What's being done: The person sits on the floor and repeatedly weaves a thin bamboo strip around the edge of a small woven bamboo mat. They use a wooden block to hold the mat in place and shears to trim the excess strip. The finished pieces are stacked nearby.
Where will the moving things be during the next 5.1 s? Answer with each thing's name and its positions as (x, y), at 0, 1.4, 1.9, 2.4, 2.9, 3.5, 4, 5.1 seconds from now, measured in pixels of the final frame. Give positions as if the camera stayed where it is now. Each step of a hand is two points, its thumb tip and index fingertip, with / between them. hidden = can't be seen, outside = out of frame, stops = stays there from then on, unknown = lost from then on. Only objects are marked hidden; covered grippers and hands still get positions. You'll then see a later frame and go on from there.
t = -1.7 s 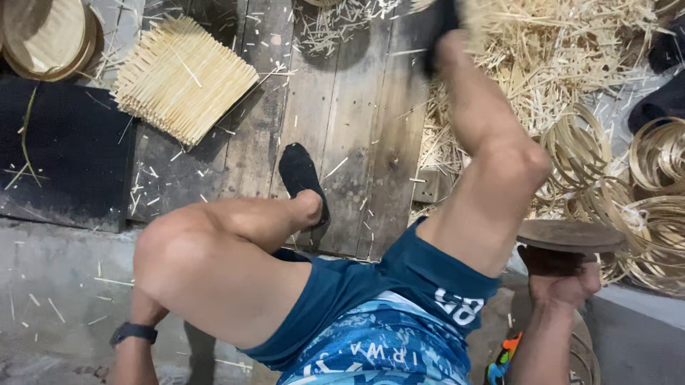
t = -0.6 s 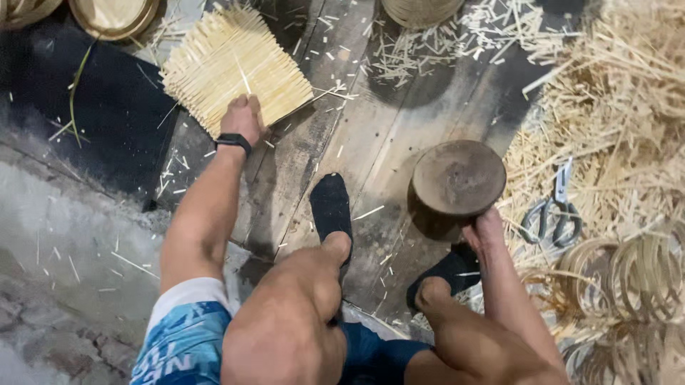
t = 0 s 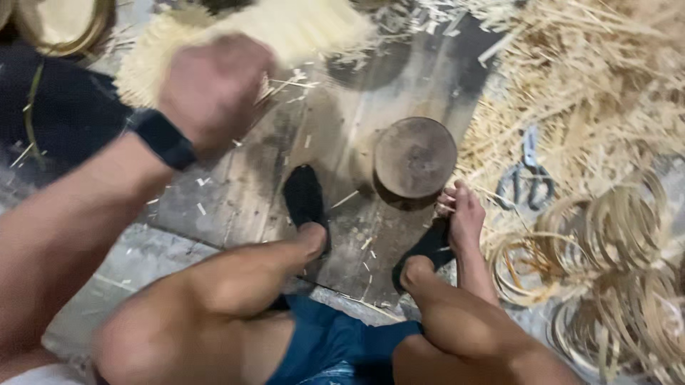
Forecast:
small woven bamboo mat: (291, 32) (413, 159) (420, 177) (423, 176) (420, 178) (419, 176) (421, 158) (415, 160)
left hand: (254, 75)/(262, 72) (373, 151)/(369, 134) (412, 159)/(419, 114) (410, 165)/(419, 126) (409, 165)/(413, 128) (409, 164)/(415, 126) (384, 158)/(352, 125) (399, 187)/(378, 183)
right hand: (463, 187)/(449, 181) (446, 191)/(454, 189) (431, 183)/(460, 122) (433, 182)/(458, 129) (431, 184)/(459, 141) (431, 180)/(452, 141) (453, 187)/(463, 181) (447, 184)/(454, 185)

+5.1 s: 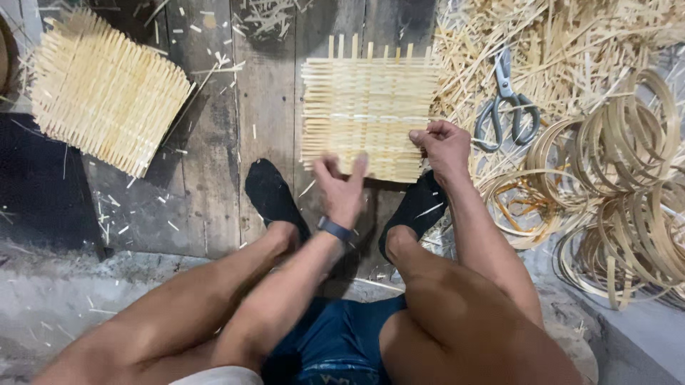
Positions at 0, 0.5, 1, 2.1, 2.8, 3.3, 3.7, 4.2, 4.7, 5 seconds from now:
thin bamboo ring: hidden hidden (680, 125) (435, 168) (432, 101) (410, 188) (404, 191) (392, 170) (377, 130) (376, 130)
left hand: (358, 154)/(336, 155) (359, 171)/(357, 171) (386, 182)/(383, 182) (355, 106)/(348, 139) (328, 115)/(359, 129) (340, 118)/(355, 147) (358, 127)/(341, 146) (324, 109)/(329, 137) (312, 90)/(319, 108) (322, 94)/(319, 96)
right hand: (413, 134)/(422, 133) (410, 133)/(420, 129) (676, 139)/outside (551, 94)/(553, 140) (539, 98)/(512, 127) (490, 121)/(475, 152) (486, 123)/(504, 155) (479, 126)/(453, 148) (442, 128)/(437, 127) (423, 120)/(430, 109)

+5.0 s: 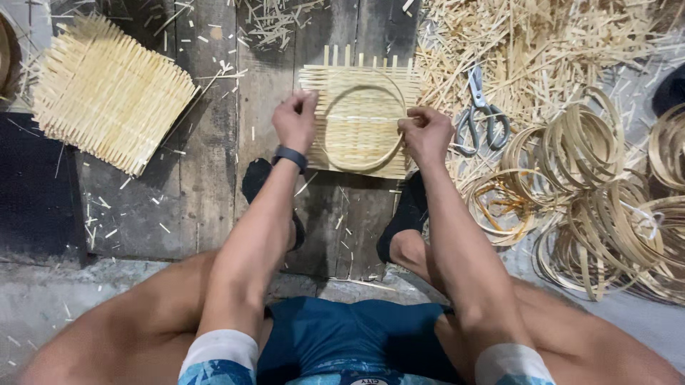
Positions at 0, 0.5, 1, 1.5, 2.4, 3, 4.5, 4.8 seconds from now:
left hand: (317, 96)/(314, 98) (322, 119)/(315, 110) (320, 117)/(314, 109) (320, 126)/(318, 115) (321, 132)/(316, 124) (328, 113)/(324, 106) (364, 79)/(363, 80) (363, 77)/(357, 83)
right hand: (405, 120)/(411, 111) (406, 120)/(411, 115) (403, 122)/(409, 116) (403, 128)/(409, 119) (408, 137)/(412, 127) (388, 136)/(403, 114) (379, 85)/(378, 77) (382, 79)/(385, 96)

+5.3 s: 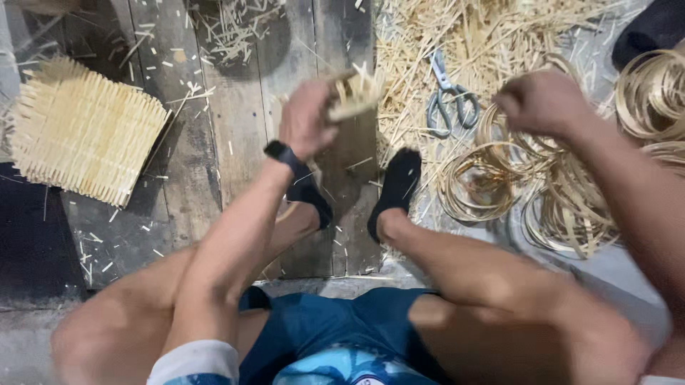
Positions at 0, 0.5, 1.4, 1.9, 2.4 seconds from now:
round wooden block: (340, 98) (320, 129) (334, 126) (338, 128) (331, 129)
small woven bamboo mat: (351, 96) (320, 130) (330, 123) (337, 128) (328, 122)
grey-handled metal shears: (447, 94) (434, 105) (387, 117) (400, 119) (402, 116)
left hand: (334, 123)/(338, 94) (343, 141)/(300, 107) (354, 145)/(321, 103) (346, 156)/(339, 103) (356, 148)/(332, 105)
right hand: (492, 106)/(497, 107) (434, 131)/(444, 124) (395, 132)/(418, 123) (404, 124)/(421, 116) (408, 123)/(426, 118)

